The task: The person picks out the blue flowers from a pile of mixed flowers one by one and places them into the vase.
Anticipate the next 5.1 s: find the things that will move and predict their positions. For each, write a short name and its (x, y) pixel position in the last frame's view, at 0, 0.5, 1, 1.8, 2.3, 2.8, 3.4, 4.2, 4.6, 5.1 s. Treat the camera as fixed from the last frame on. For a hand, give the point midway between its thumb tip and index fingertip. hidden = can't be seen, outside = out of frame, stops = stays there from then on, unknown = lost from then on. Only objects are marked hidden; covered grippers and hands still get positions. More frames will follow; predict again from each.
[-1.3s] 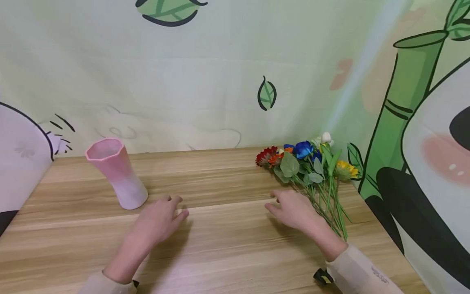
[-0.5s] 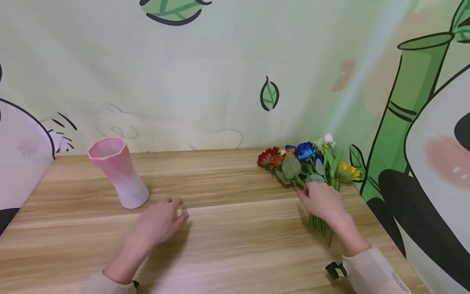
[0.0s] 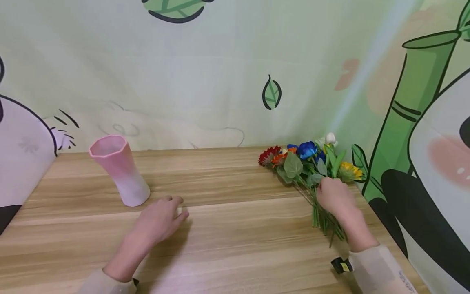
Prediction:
blue rose: (308, 152) (308, 152) (308, 152) (309, 153) (308, 153) (304, 153) (307, 149) (315, 134) (309, 129) (294, 125)
right hand: (312, 189) (315, 191) (317, 193) (318, 195) (319, 193) (323, 194) (320, 191) (316, 178) (312, 172) (298, 172)

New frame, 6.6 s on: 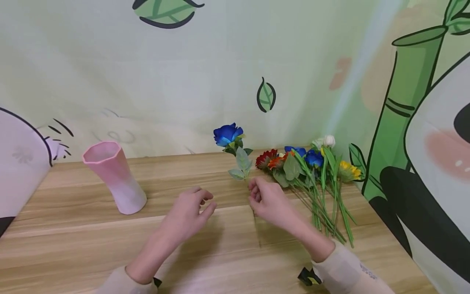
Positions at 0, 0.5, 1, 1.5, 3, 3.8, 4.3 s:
blue rose: (230, 140) (216, 142) (208, 144) (208, 145) (236, 157) (239, 167) (237, 165)
left hand: (214, 197) (222, 195) (223, 189) (223, 189) (216, 189) (208, 185) (201, 178)
right hand: (246, 191) (233, 196) (226, 199) (221, 200) (249, 211) (253, 215) (252, 217)

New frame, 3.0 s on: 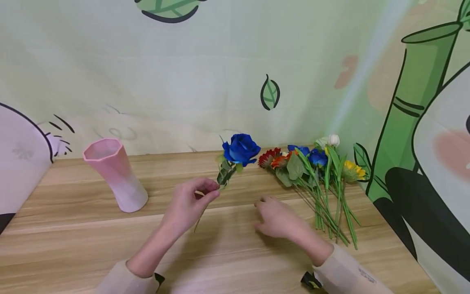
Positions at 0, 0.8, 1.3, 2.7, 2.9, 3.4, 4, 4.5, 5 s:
blue rose: (239, 155) (242, 166) (240, 164) (239, 169) (237, 169) (231, 162) (210, 138) (176, 113) (148, 96)
left hand: (218, 188) (210, 184) (204, 176) (189, 158) (188, 156) (182, 151) (167, 142) (147, 134) (134, 131)

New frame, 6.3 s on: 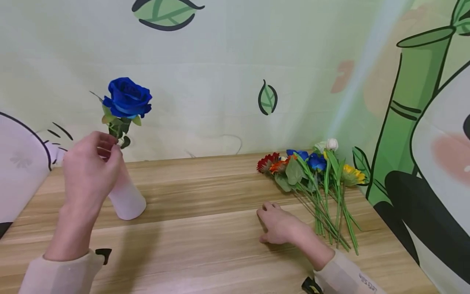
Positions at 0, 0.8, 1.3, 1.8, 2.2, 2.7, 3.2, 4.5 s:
blue rose: (126, 104) (123, 109) (129, 110) (132, 113) (133, 117) (100, 130) (115, 132) (121, 142)
left hand: (122, 144) (123, 149) (124, 148) (122, 150) (126, 149) (122, 158) (117, 152) (119, 140)

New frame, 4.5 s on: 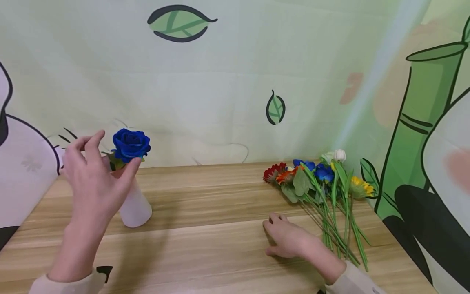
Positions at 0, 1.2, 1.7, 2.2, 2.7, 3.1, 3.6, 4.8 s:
left hand: (129, 147) (183, 189) (184, 210) (184, 226) (184, 231) stops
right hand: (260, 233) (260, 232) (259, 232) (259, 232) (259, 232) (259, 232) (259, 232) (302, 200)

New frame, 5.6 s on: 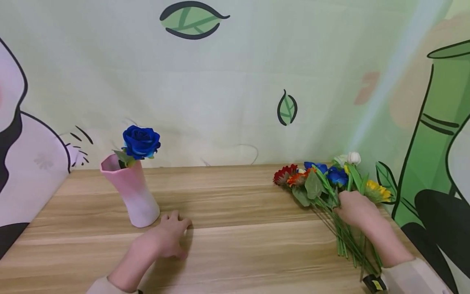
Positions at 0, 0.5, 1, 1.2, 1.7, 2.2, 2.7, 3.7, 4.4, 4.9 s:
blue tulip: (326, 185) (326, 184) (326, 184) (326, 183) (325, 171) (317, 160) (302, 161) (262, 169) (235, 181) (232, 183)
left hand: (190, 234) (190, 234) (190, 233) (191, 233) (190, 233) (191, 233) (197, 228) (226, 205) (234, 197) (232, 195)

